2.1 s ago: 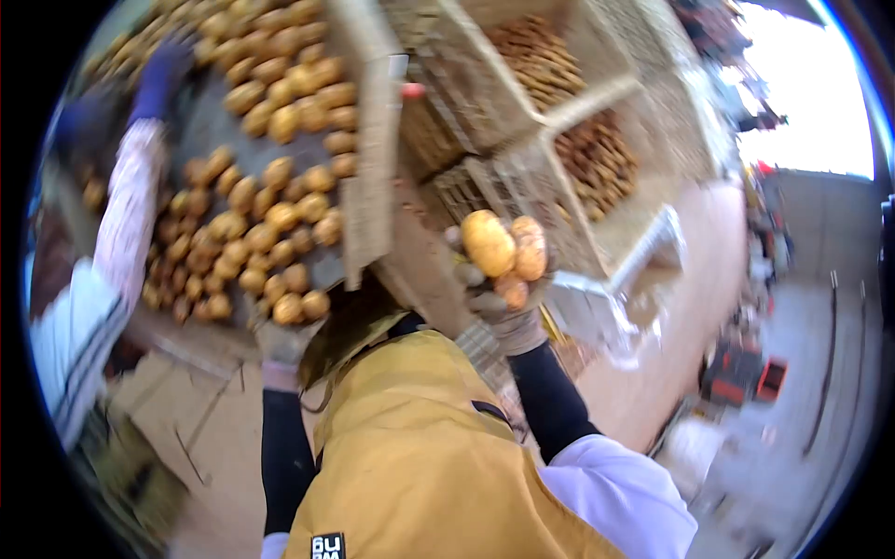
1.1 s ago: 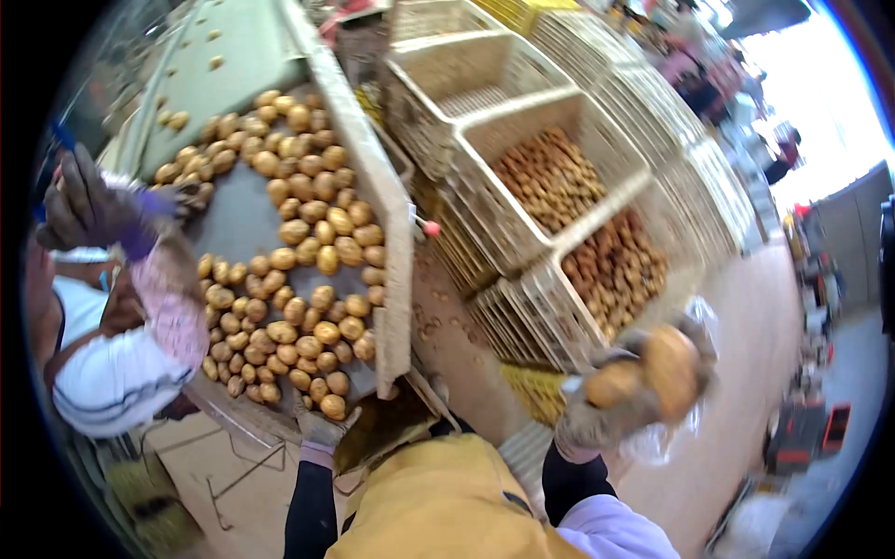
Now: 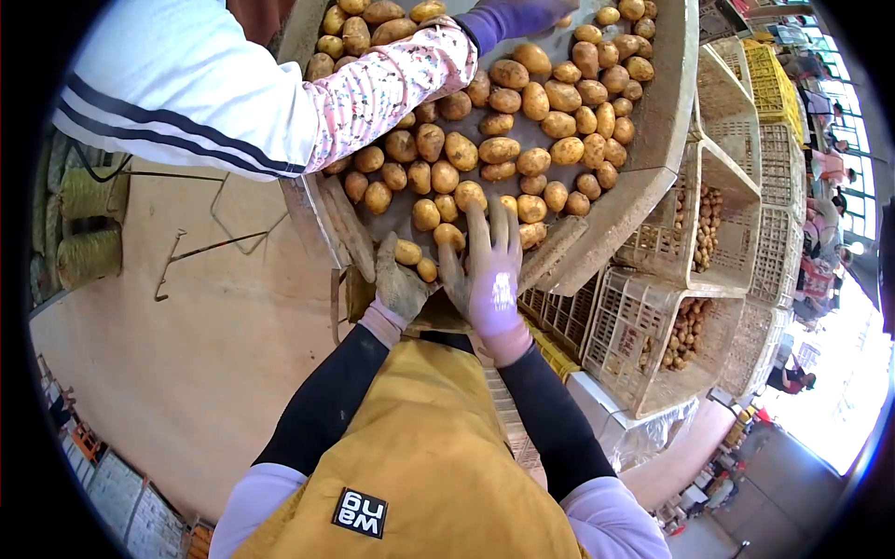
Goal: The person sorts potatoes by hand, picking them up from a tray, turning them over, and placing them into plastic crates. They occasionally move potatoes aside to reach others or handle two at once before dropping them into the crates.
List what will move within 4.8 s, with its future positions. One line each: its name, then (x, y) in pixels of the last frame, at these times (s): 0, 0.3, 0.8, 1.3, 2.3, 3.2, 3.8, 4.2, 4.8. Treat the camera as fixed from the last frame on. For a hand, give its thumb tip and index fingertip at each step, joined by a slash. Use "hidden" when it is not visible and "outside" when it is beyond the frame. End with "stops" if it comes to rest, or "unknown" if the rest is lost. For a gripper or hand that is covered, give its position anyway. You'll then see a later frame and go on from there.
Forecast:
left hand: (393, 236)/(425, 228) (390, 225)/(432, 225) (416, 224)/(435, 232) (396, 221)/(441, 218) (414, 214)/(453, 221) (418, 219)/(447, 229) (411, 220)/(448, 234) (416, 226)/(440, 231) (420, 226)/(446, 223)
right hand: (441, 247)/(470, 205) (445, 235)/(452, 200) (552, 155)/(556, 120) (482, 218)/(482, 189) (472, 192)/(465, 145) (424, 102)/(441, 80) (427, 164)/(434, 138) (450, 143)/(453, 121) (447, 247)/(431, 207)

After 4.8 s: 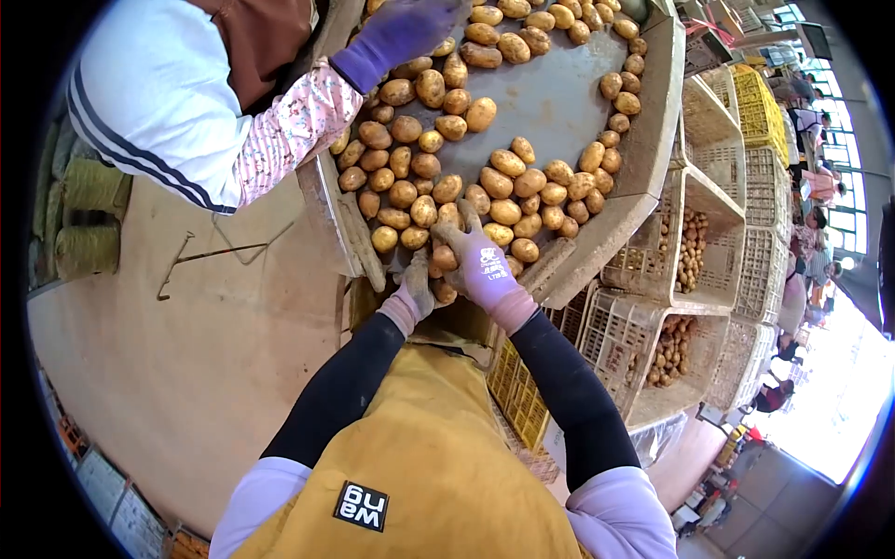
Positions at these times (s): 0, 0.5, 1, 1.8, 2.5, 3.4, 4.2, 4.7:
left hand: (423, 243)/(447, 242) (425, 242)/(450, 243) (424, 241)/(452, 249) (430, 232)/(455, 250) (432, 270)/(439, 251) (415, 227)/(442, 233) (395, 234)/(433, 234) (400, 243)/(428, 232)
right hand: (451, 262)/(438, 226) (437, 253)/(435, 226) (437, 250)/(435, 227) (799, 161)/(816, 157) (421, 275)/(430, 245) (510, 218)/(525, 186) (480, 225)/(487, 205) (425, 266)/(417, 234)

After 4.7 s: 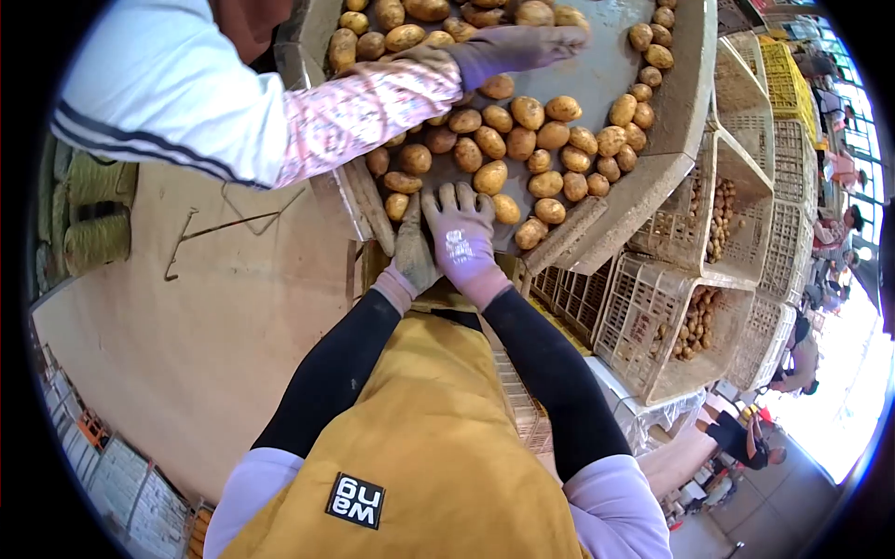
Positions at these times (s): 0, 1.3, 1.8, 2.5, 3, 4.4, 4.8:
brown potato: hidden (456, 96) (585, 189) (703, 314) hidden hidden hidden
left hand: (414, 203)/(444, 190) (439, 191)/(473, 195) (440, 200)/(463, 202) (441, 201)/(459, 211) (415, 185)/(463, 193) (428, 188)/(464, 202) (427, 180)/(475, 195)
right hand: (442, 227)/(433, 192) (473, 226)/(497, 185) (446, 132)/(452, 89) (699, 295)/(712, 300) (478, 208)/(497, 171) (512, 95)/(507, 78) (596, 156)/(522, 118)

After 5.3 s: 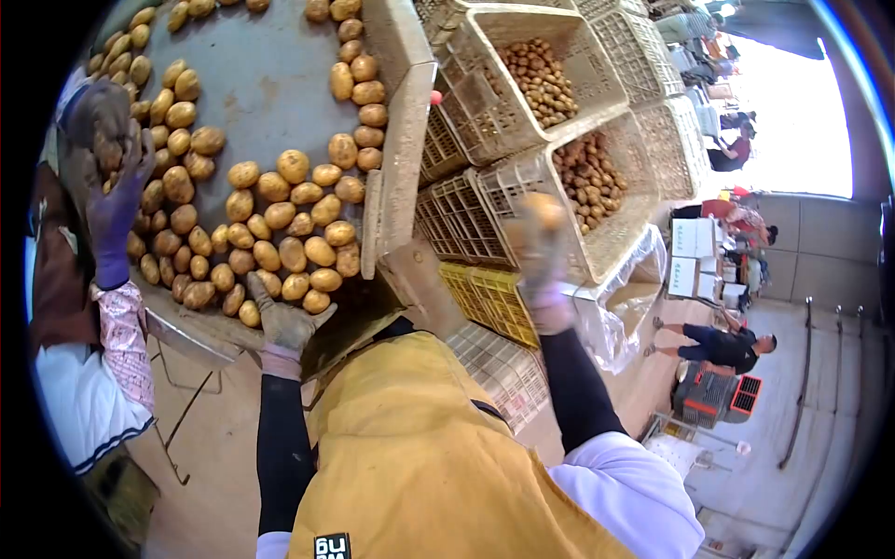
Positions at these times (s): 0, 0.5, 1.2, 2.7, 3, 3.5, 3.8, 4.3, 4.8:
oval golden potato: hidden hidden (239, 180) (278, 142) (622, 220) hidden hidden hidden hidden
left hand: (247, 276)/(294, 261) (255, 280)/(294, 261) (263, 275)/(290, 253) (259, 273)/(289, 259) (263, 274)/(293, 260) (266, 285)/(290, 267) (255, 280)/(285, 265) (255, 279)/(281, 266) (267, 289)/(283, 270)
right hand: (543, 217)/(536, 204) (403, 240)/(402, 206) (290, 272)/(265, 241) (274, 160)/(277, 121) (624, 223)/(638, 213) (275, 258)/(252, 222) (322, 214)/(298, 187) (379, 210)/(372, 195) (234, 319)/(201, 309)

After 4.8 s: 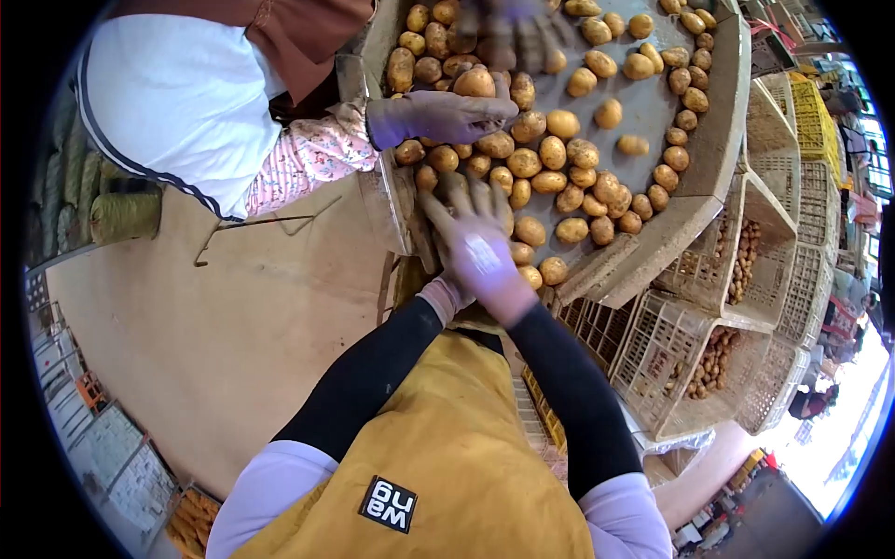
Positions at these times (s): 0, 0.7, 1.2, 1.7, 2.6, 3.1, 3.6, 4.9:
round golden potato: hidden hidden hidden (571, 207) (606, 292) (661, 326) hidden hidden
left hand: (473, 229)/(493, 228) (470, 211)/(502, 224) (473, 222)/(500, 218) (495, 219)/(503, 226) (498, 219)/(510, 231) (491, 218)/(503, 232) (494, 227)/(497, 234) (482, 213)/(512, 230)
right hand: (447, 229)/(430, 192) (514, 240)/(526, 207) (471, 197)/(477, 188) (585, 232)/(580, 186) (617, 281)/(606, 269) (668, 327)/(676, 317) (668, 357)/(691, 343) (584, 217)/(566, 194)

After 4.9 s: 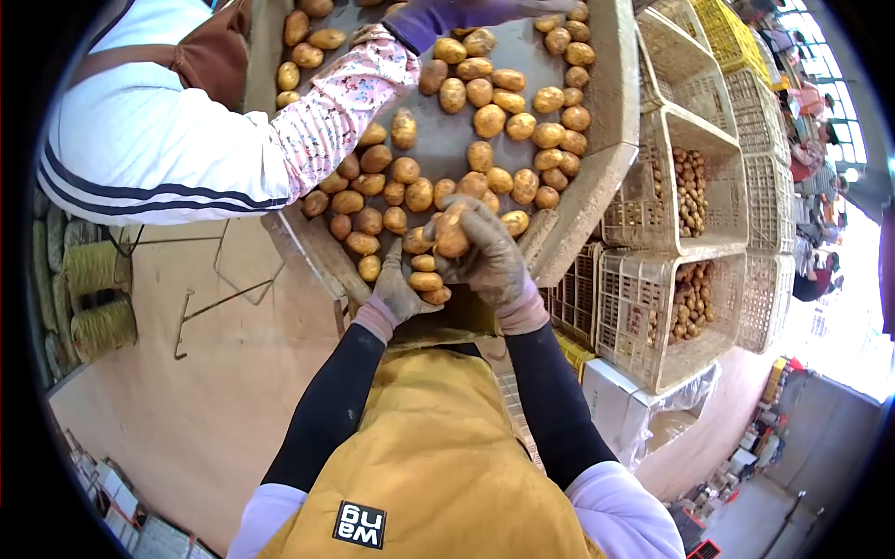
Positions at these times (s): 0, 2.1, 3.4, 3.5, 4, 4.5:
round reddish-brown potato: hidden hidden (457, 217) (466, 224) (513, 259) hidden
right hand: (469, 216)/(449, 199) (679, 358)/(693, 351) (465, 235)/(469, 184) (479, 235)/(476, 195) (507, 283)/(530, 235) (542, 245)/(562, 208)

